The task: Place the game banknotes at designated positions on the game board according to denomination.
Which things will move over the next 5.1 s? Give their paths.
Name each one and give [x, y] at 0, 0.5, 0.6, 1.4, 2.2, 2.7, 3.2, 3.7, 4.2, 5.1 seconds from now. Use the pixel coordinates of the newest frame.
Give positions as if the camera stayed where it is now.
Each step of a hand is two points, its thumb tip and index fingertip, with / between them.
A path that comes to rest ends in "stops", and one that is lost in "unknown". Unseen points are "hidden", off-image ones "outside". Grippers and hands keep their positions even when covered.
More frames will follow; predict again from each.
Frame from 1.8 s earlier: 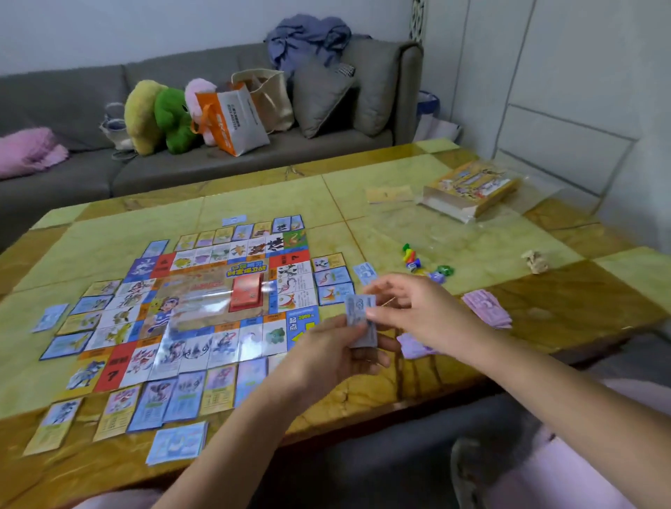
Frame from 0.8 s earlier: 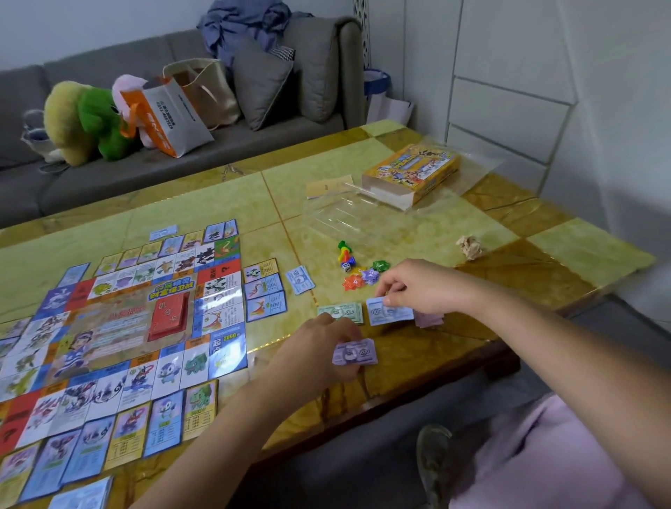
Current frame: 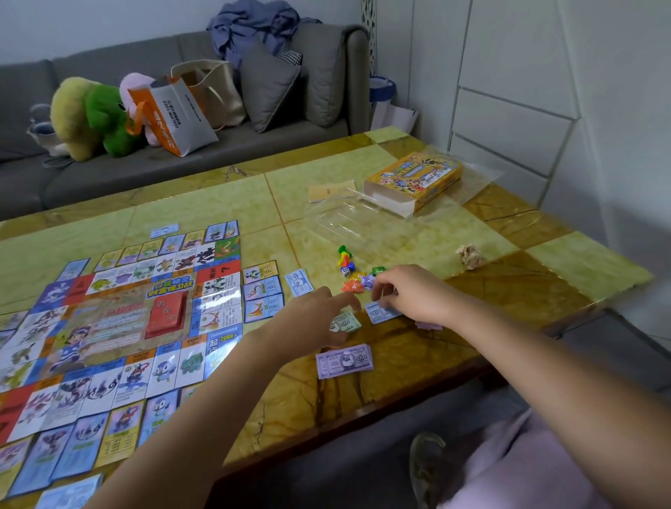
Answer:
stack of purple banknotes: [344, 361] [344, 361] [344, 361] [349, 358] [350, 357] [352, 356] [356, 354] [346, 358] [336, 362] [336, 362]
stack of pink banknotes: [429, 325] [429, 325] [429, 325] [438, 342] [396, 357] [403, 362] [406, 359] [358, 333] [252, 342] [243, 365]
left hand: [348, 334]/[361, 305] [352, 339]/[362, 315] [351, 339]/[362, 314] [354, 371]/[350, 323] [349, 371]/[346, 339] [357, 372]/[352, 336] [359, 362]/[351, 331] [351, 328]/[380, 336] [247, 327]/[287, 333] [248, 362]/[259, 368]
right hand: [379, 301]/[373, 299] [383, 310]/[372, 285] [392, 296]/[384, 269] [437, 385]/[410, 319] [390, 379]/[365, 343] [414, 383]/[377, 349] [414, 361]/[386, 343] [367, 341]/[363, 331] [265, 353]/[262, 291] [230, 357]/[231, 343]

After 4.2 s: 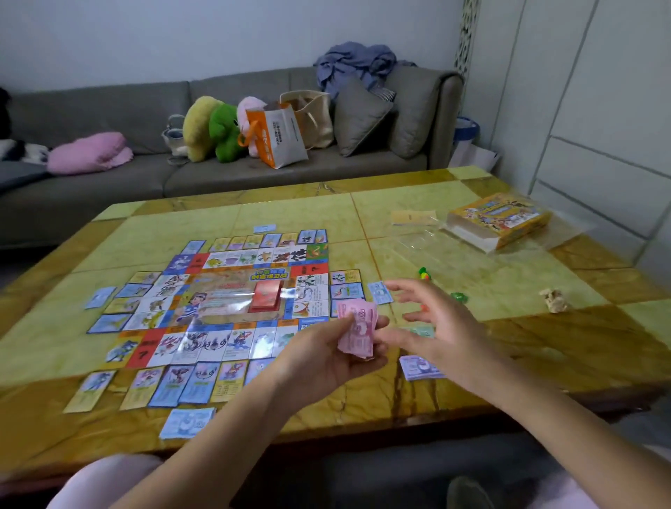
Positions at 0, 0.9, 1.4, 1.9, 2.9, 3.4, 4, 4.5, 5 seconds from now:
stack of pink banknotes: [358, 327] [331, 346] [280, 346] [158, 348] [140, 400] [136, 385] [234, 311] [267, 299] [269, 297]
pink banknote: hidden hidden [325, 349] [236, 360] [207, 418] [210, 426] stops
pink banknote: hidden hidden hidden hidden hidden hidden [280, 294] [377, 284] [379, 293]
left hand: [359, 314]/[391, 326] [345, 346]/[352, 354] [293, 341]/[306, 349] [169, 347]/[178, 352] [150, 398]/[147, 418] [151, 380]/[151, 391] [243, 310]/[259, 307] [271, 294]/[285, 292] [275, 293]/[287, 292]
right hand: [377, 336]/[380, 286] [331, 338]/[333, 327] [308, 337]/[302, 322] [217, 354]/[229, 356] [192, 401]/[202, 410] [170, 382]/[186, 393] [289, 287]/[281, 293] [375, 277]/[383, 283] [376, 294]/[385, 293]

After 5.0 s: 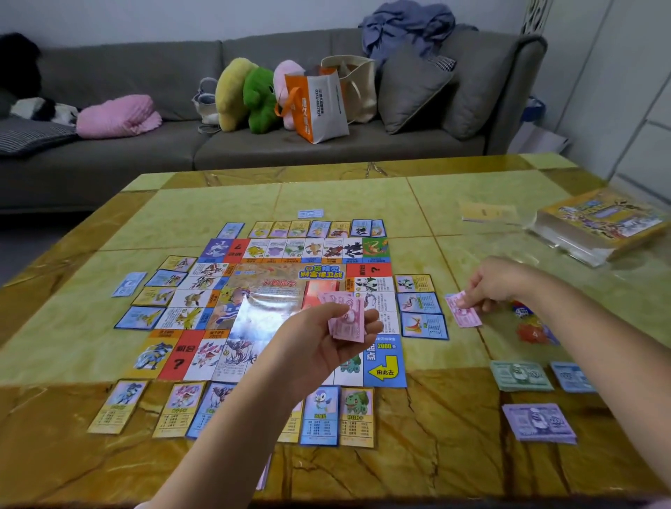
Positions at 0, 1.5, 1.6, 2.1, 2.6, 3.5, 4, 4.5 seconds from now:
stack of pink banknotes: [345, 316] [258, 249] [243, 255] [197, 264] [207, 275] [196, 268] [127, 263] [79, 285]
pink banknote: hidden [275, 245] [271, 235] [315, 191] [309, 211] stops
left hand: [348, 308]/[364, 308] [266, 249]/[278, 247] [241, 244]/[262, 240] [193, 256]/[215, 248] [204, 266]/[225, 260] [190, 263]/[211, 253] [136, 257]/[145, 251] [75, 272]/[94, 266]
right hand: [457, 309]/[470, 309] [274, 257]/[281, 260] [273, 245]/[275, 248] [317, 186]/[316, 186] [310, 207]/[310, 205] [291, 188]/[297, 189] [141, 263]/[151, 260] [117, 251]/[117, 258]

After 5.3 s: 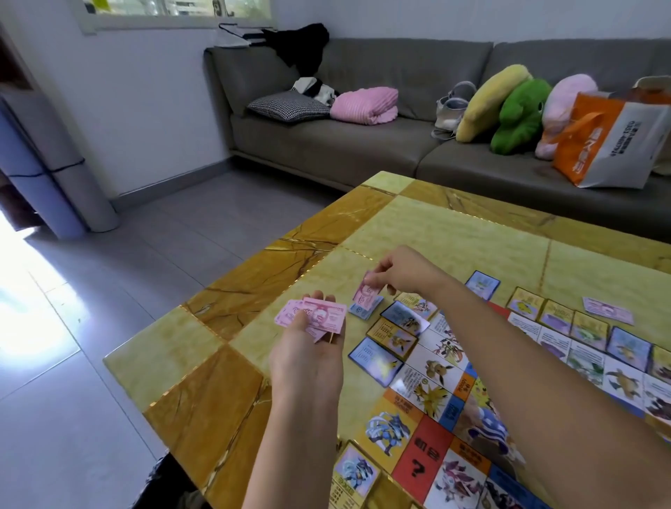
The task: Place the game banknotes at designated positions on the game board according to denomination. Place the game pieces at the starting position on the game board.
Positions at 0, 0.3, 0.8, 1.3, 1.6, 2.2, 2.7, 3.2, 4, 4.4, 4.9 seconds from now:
stack of pink banknotes: [313, 317] [317, 315] [324, 314] [464, 341] [663, 489] outside hidden hidden hidden hidden hidden
pink banknote: [367, 292] [363, 305] stops
left hand: [309, 313]/[313, 300] [312, 309]/[317, 298] [317, 309]/[327, 292] [475, 335]/[506, 336] outside outside unknown
right hand: [364, 282]/[370, 287] [359, 294]/[370, 295] [358, 293]/[378, 284] [500, 267]/[479, 272] [650, 422]/[603, 386] outside unknown

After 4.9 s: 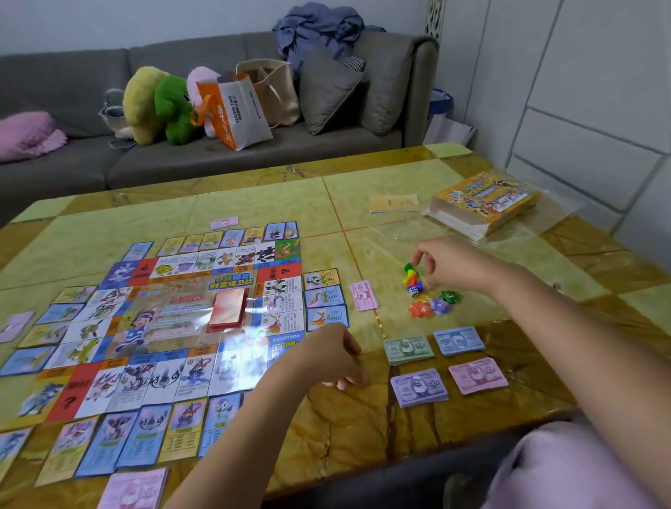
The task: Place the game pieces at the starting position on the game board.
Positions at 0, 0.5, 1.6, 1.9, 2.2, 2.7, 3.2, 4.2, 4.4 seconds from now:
green pawn: [409, 268] [409, 268] [409, 268] [409, 268] [409, 268] [409, 268] [409, 268] [399, 251] [397, 247]
translucent purple token: [439, 305] [439, 305] [439, 307] [446, 305] [453, 306] stops
left hand: [367, 378]/[362, 352] [422, 306]/[405, 289] [429, 310]/[403, 299] [420, 304]/[405, 295] [425, 305]/[416, 283] [406, 287]/[406, 273] [387, 275]/[392, 272] [283, 315]/[291, 315] [262, 323]/[267, 321]
right hand: [429, 284]/[414, 270] [436, 315]/[432, 288] [439, 308]/[444, 290] [430, 309]/[441, 300] [439, 310]/[451, 302] [436, 288]/[435, 267] [432, 254]/[426, 254] [421, 269]/[411, 270] [398, 247]/[399, 245]

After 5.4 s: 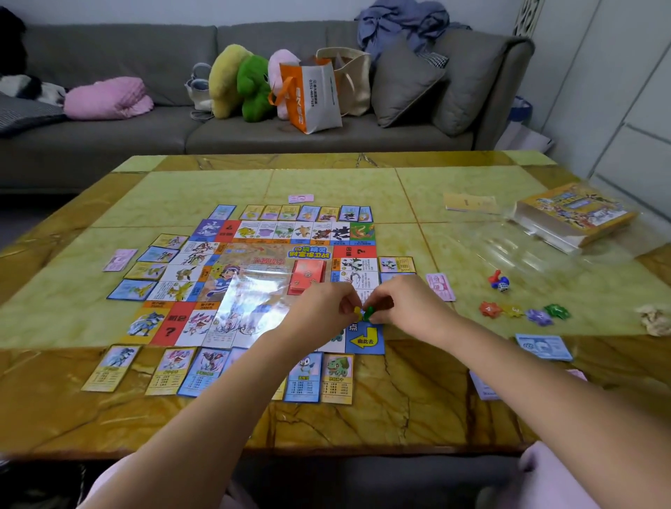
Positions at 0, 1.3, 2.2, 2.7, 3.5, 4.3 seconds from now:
red pawn: [495, 276] [495, 276] [498, 277] [474, 276] [421, 274] hidden
blue pawn: [504, 280] hidden [510, 281] [493, 274] [458, 261] [372, 328]
left hand: [356, 311]/[358, 303] [471, 265]/[476, 260] [495, 277]/[489, 276] [497, 275]/[486, 272] [422, 272]/[417, 272] [364, 324]/[356, 320]
right hand: [368, 319]/[362, 306] [501, 280]/[505, 266] [500, 282]/[495, 275] [495, 281]/[493, 278] [453, 267]/[445, 260] [370, 325]/[372, 319]

